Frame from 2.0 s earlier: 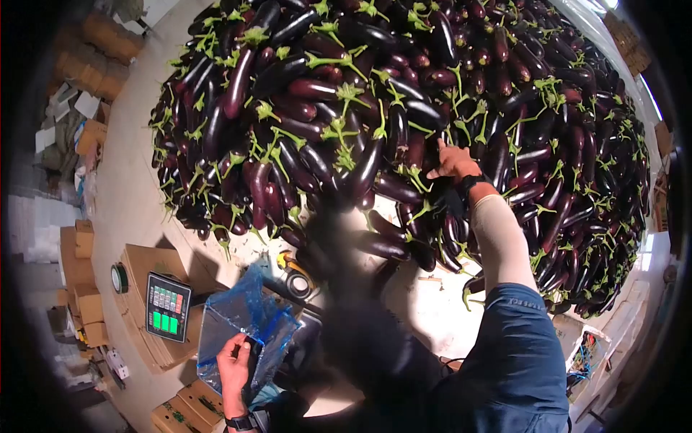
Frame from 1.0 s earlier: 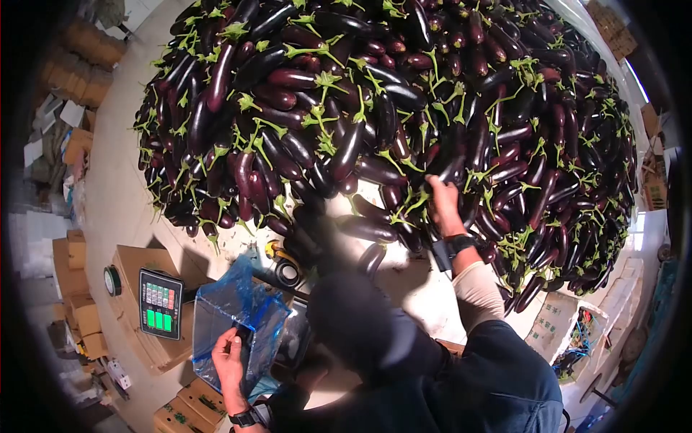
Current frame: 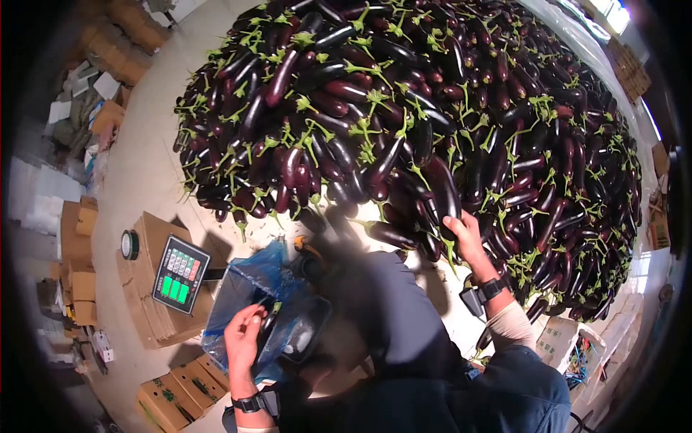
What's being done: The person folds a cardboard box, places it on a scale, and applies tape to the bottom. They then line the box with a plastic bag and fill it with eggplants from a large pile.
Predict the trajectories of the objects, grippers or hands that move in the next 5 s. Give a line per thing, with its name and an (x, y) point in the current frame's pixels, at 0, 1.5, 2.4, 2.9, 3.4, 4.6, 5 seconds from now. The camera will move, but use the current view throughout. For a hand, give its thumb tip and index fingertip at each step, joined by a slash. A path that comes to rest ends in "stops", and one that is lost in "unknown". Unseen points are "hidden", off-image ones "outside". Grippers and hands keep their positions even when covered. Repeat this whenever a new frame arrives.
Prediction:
dark purple eggplant: (442, 189) (201, 323) (276, 291) hidden hidden hidden hidden
left hand: (258, 317)/(258, 306) (206, 343)/(208, 318) (280, 304)/(276, 291) (277, 305)/(273, 284) (268, 293)/(271, 284) (268, 311)/(267, 293) (243, 328)/(236, 313)
right hand: (446, 220)/(442, 219) (264, 293)/(268, 268) (303, 283)/(301, 257) (360, 226)/(361, 210) (355, 262)/(354, 254) (373, 236)/(377, 232) (403, 289)/(405, 283)

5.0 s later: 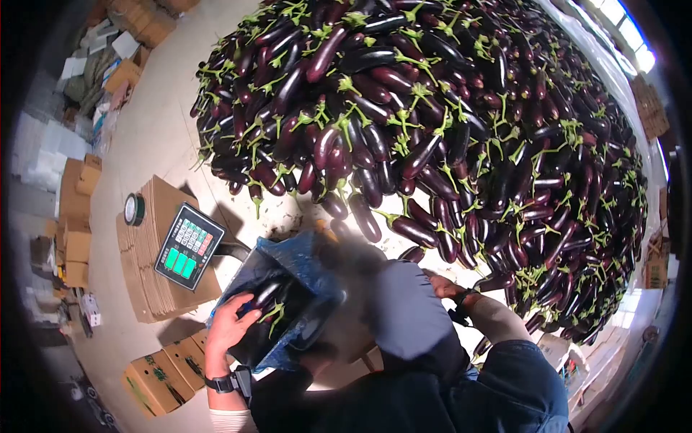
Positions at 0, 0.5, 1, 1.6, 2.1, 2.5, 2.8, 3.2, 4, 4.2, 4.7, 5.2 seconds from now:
dark purple eggplant: hidden hidden hidden hidden (475, 227) (471, 228) (468, 230) (502, 220) (251, 231) (221, 291) (290, 272) hidden
left hand: (259, 315)/(251, 297) (251, 312)/(245, 296) (258, 310)/(253, 296) (239, 304)/(236, 295) (251, 292)/(247, 284) (251, 293)/(248, 286) (256, 290)/(253, 283) (245, 288)/(244, 282) (273, 314)/(231, 270) (236, 315)/(212, 284) (287, 281)/(283, 269) (286, 279)/(288, 268)
right hand: (418, 287)/(420, 281) (420, 272)/(421, 270) (437, 302)/(439, 305) (452, 233)/(458, 231) (468, 236)/(472, 237) (476, 228)/(486, 222) (475, 231)/(482, 226) (504, 233)/(503, 214) (283, 270)/(275, 211) (288, 338)/(255, 301) (338, 272)/(332, 242) (441, 250)/(440, 247)

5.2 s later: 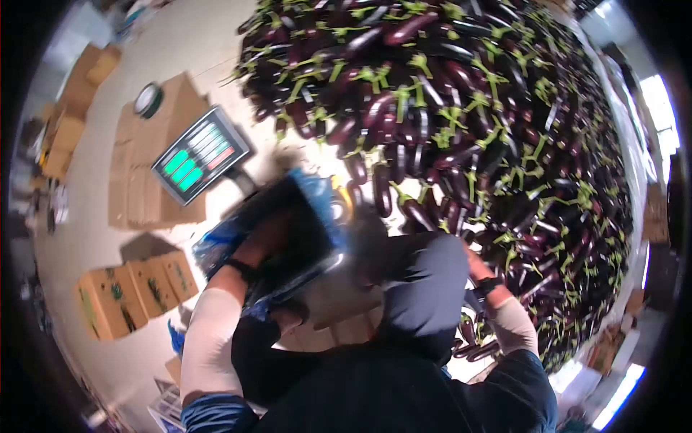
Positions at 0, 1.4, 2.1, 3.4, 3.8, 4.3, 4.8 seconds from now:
dark eggplant with long green stem: hidden (413, 115) (244, 250) (238, 245) (190, 251) (262, 243) (246, 251)
long purple eggplant: hidden hidden (451, 215) (419, 203) (442, 169) (373, 205) (291, 223)
left hand: (291, 223)/(297, 212) (292, 208)/(294, 168) (249, 273)/(247, 236) (242, 270)/(247, 236) (177, 265)/(187, 220) (261, 265)/(258, 234) (270, 258)/(268, 244)
right hand: (445, 246)/(444, 243) (434, 150)/(435, 118) (447, 233)/(445, 228) (431, 209)/(427, 206) (459, 185)/(469, 157) (369, 132)/(347, 150) (286, 231)/(280, 205)

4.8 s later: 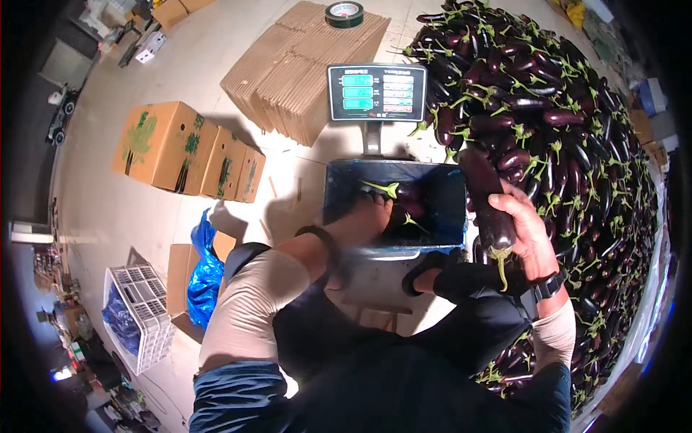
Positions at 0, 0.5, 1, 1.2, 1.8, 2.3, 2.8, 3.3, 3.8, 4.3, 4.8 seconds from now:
long purple eggplant: (489, 200) (375, 183) (378, 185) (380, 183) (378, 192) hidden hidden hidden hidden hidden hidden
dark purple eggplant: hidden hidden hidden hidden hidden hidden hidden hidden (512, 216) (511, 215) (496, 224)
left hand: (382, 217)/(385, 205) (371, 220)/(381, 207) (373, 217)/(372, 211) (374, 215)/(377, 209) (372, 226)/(376, 220) (377, 236)/(377, 230) (370, 223)/(371, 205) (378, 227)/(383, 205) (372, 224)/(377, 210) (385, 224)/(402, 201) (382, 223)/(396, 204)
right hand: (490, 204)/(480, 182) (386, 198)/(380, 174) (393, 200)/(384, 179) (393, 202)/(384, 182) (396, 209)/(386, 186) (385, 219)/(379, 205) (379, 212)/(375, 202) (556, 182)/(556, 170) (478, 288)/(476, 288) (501, 215)/(507, 217) (498, 217)/(496, 225)

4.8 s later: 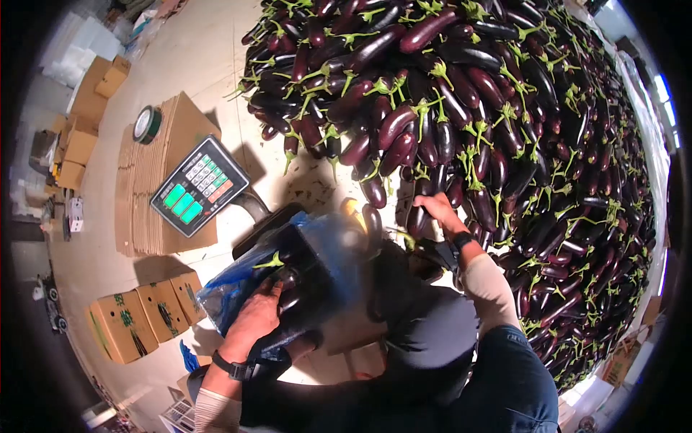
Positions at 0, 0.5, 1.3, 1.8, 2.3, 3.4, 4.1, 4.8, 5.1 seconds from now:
dark purple eggplant: (419, 208) (393, 246) (235, 293) (242, 284) hidden hidden hidden hidden hidden
left hand: (273, 310)/(278, 280) (282, 310)/(285, 293) (277, 320)/(285, 309) (264, 309)/(262, 290) (289, 313)/(286, 288) (473, 354)/(477, 308) (465, 356)/(473, 310) (461, 355)/(469, 314) (459, 357)/(463, 315)
right hand: (416, 201)/(422, 207) (398, 252)/(384, 221) (246, 273)/(257, 280) (452, 223)/(452, 214) (434, 316)/(439, 315) (530, 233)/(550, 240) (534, 210)/(541, 210) (437, 153)/(455, 138) (433, 145)/(452, 149)

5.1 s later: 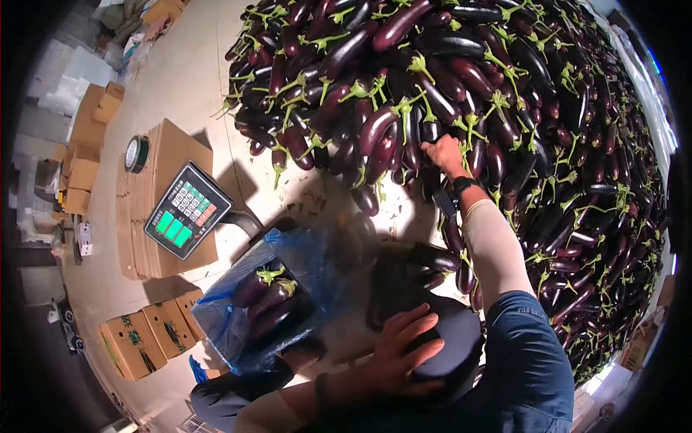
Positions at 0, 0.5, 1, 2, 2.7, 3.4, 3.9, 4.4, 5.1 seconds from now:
glossy black eggplant: (430, 132) (419, 182) (438, 223) (241, 326) (265, 330) (274, 315) stops
plump purple eggplant: hidden hidden (429, 210) (249, 284) (271, 276) stops
left hand: (442, 381)/(442, 340) (402, 366)/(399, 316) (386, 331)/(391, 315) (256, 318)/(260, 313) (277, 325)/(268, 310) (263, 303)/(255, 297) (267, 310)/(260, 303) (251, 313)/(247, 306) (184, 321)/(181, 308)
right hand: (421, 145)/(443, 147) (413, 185)/(425, 172) (447, 223)/(438, 211) (250, 328)/(236, 284) (272, 283)/(261, 274) (275, 256)/(275, 236) (412, 222)/(410, 210) (453, 242)/(454, 237) (456, 252)/(456, 248)

